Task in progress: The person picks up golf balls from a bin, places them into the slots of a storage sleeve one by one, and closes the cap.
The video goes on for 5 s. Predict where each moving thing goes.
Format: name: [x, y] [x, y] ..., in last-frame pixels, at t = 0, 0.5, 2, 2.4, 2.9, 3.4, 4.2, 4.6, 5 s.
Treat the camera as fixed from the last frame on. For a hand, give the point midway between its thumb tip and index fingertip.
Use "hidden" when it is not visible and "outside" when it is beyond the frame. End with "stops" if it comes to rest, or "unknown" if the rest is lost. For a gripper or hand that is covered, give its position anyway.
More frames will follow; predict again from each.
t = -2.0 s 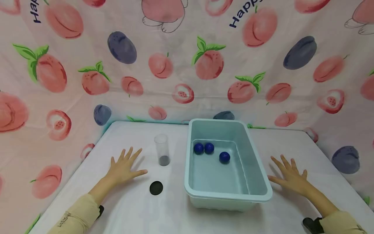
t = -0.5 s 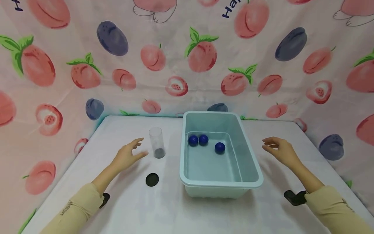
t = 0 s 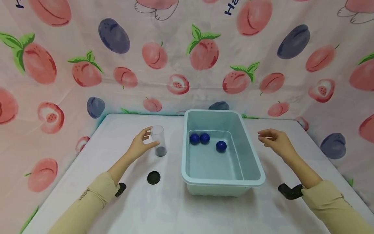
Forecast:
clear plastic storage sleeve: [159, 141] [159, 141] [159, 141] [159, 142] [159, 144] [160, 142] [160, 143] [160, 143] [167, 142]
blue golf ball: [221, 146] [221, 146] [221, 146] [221, 146] [221, 146] [221, 146] [220, 148] [217, 144] [211, 133]
left hand: [157, 134] [164, 131] [166, 134] [165, 134] [165, 134] [165, 135] [164, 137] [166, 134] [172, 132]
right hand: [259, 135] [254, 129] [220, 124] [218, 129] [216, 136] [217, 141] [216, 144] [214, 142] [208, 132]

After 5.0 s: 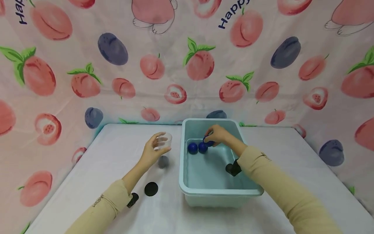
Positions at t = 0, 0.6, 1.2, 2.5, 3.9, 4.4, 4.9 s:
clear plastic storage sleeve: [164, 150] [169, 146] [171, 142] [171, 143] [169, 144] [162, 144] [163, 146]
blue golf ball: [209, 140] [201, 129] [186, 123] [167, 152] [167, 152] [160, 152] [161, 154]
left hand: [170, 140] [175, 134] [179, 134] [178, 133] [175, 135] [167, 134] [168, 136]
right hand: [205, 139] [202, 124] [187, 120] [181, 122] [205, 139] [203, 144] [202, 147]

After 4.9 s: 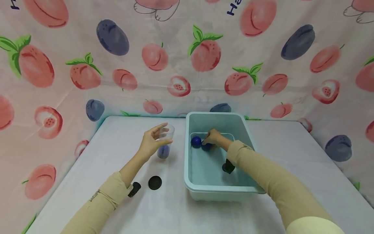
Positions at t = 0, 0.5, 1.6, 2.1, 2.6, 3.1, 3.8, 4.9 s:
clear plastic storage sleeve: [166, 142] [170, 144] [174, 140] [172, 141] [174, 142] [174, 142] [173, 141] [171, 140]
blue golf ball: [164, 151] [168, 154] [171, 150] [170, 151] [171, 152] [171, 152] [170, 151] [169, 150]
blue golf ball: [206, 146] [212, 140] [204, 131] [200, 127] [192, 125] [186, 124] [172, 140] [171, 139]
left hand: [171, 131] [175, 132] [179, 126] [178, 129] [181, 130] [181, 130] [180, 129] [178, 129]
right hand: [206, 142] [210, 137] [204, 126] [202, 123] [194, 121] [186, 119] [189, 119] [195, 123]

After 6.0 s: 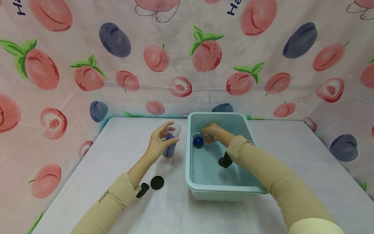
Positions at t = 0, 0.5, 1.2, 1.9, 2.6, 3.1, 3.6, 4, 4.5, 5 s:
clear plastic storage sleeve: [172, 140] [172, 142] [171, 143] [173, 142] [170, 142] [172, 142] [174, 141] [173, 141] [170, 140] [162, 142]
blue golf ball: [169, 151] [169, 152] [168, 153] [170, 153] [168, 152] [169, 152] [171, 151] [170, 151] [167, 150] [161, 152]
blue golf ball: [171, 140] [170, 141] [170, 142] [171, 141] [169, 141] [170, 140] [172, 140] [173, 141] [169, 141] [162, 143]
blue golf ball: [198, 142] [198, 142] [199, 149] [200, 140] [197, 131] [194, 124] [183, 122] [175, 132] [171, 132] [163, 134]
left hand: [178, 130] [179, 131] [177, 131] [179, 131] [177, 131] [178, 130] [181, 128] [180, 128] [176, 128] [168, 130]
right hand: [203, 131] [204, 136] [196, 146] [199, 137] [197, 127] [195, 119] [184, 116] [183, 115] [179, 116] [175, 120]

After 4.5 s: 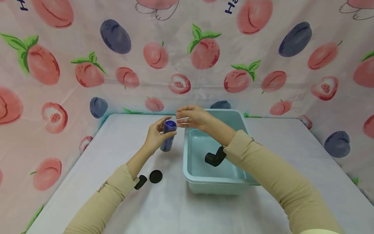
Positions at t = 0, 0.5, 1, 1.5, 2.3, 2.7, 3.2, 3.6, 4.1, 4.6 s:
clear plastic storage sleeve: [168, 135] [161, 137] [154, 142] [147, 145] [144, 146] stops
black round cap: [155, 176] [155, 176] [155, 176] [155, 176] [155, 176] [155, 176] [151, 178] [151, 175] [153, 170] [149, 169]
blue golf ball: [166, 145] [160, 147] [153, 151] [148, 153] stops
blue golf ball: [168, 136] [161, 139] [153, 143] [147, 145] [144, 146] stops
blue golf ball: [169, 127] [162, 129] [154, 133] [145, 137] [141, 139] stops
left hand: [175, 124] [167, 126] [159, 131] [150, 134] [145, 137] [146, 138] [146, 141] stops
right hand: [178, 112] [174, 116] [168, 133] [153, 163] [142, 171] [150, 171] [154, 177] [154, 176] [152, 168] [145, 168]

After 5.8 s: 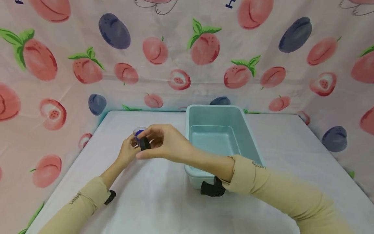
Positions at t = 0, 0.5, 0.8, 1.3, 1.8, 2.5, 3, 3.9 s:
black round cap: [145, 144] [151, 119] [149, 115] [144, 117] [137, 124] [137, 131] [137, 132] [140, 132]
left hand: [145, 140] [147, 137] [147, 133] [148, 132] [148, 133] [148, 136] [148, 137] [139, 136]
right hand: [140, 148] [145, 117] [146, 118] [142, 120] [136, 127] [139, 135] [139, 135] [149, 129]

